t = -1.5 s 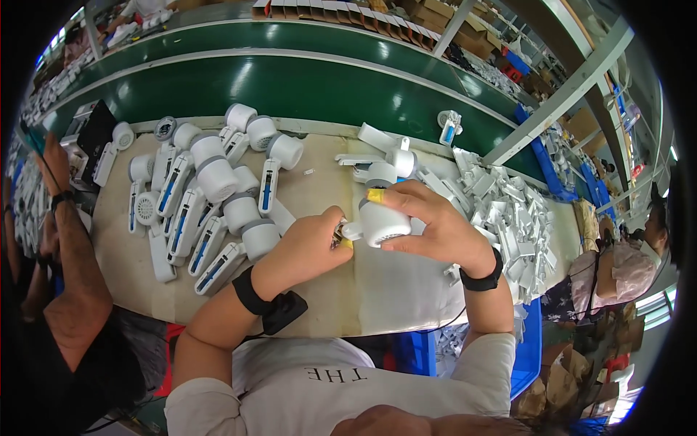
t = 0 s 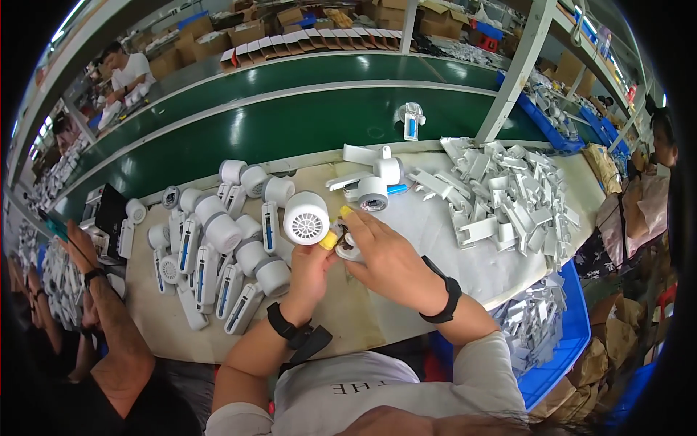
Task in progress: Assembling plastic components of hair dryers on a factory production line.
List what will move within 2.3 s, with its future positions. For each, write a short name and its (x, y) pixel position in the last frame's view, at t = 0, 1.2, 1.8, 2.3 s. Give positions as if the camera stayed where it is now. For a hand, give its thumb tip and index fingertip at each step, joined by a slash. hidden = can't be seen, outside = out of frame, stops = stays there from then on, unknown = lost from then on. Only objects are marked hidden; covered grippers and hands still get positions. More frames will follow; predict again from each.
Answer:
white hair dryer with round grille head: (318, 226) (217, 213) (135, 248) (132, 248)
white hair dryer with exposed blue battery: (411, 120) (411, 120) (383, 113) (342, 198)
left hand: (327, 237)/(330, 223) (241, 225)/(239, 201) (125, 244)/(116, 231) (345, 202)/(354, 197)
right hand: (351, 257)/(352, 211) (326, 271)/(327, 253) (378, 123)/(384, 126) (343, 224)/(347, 213)

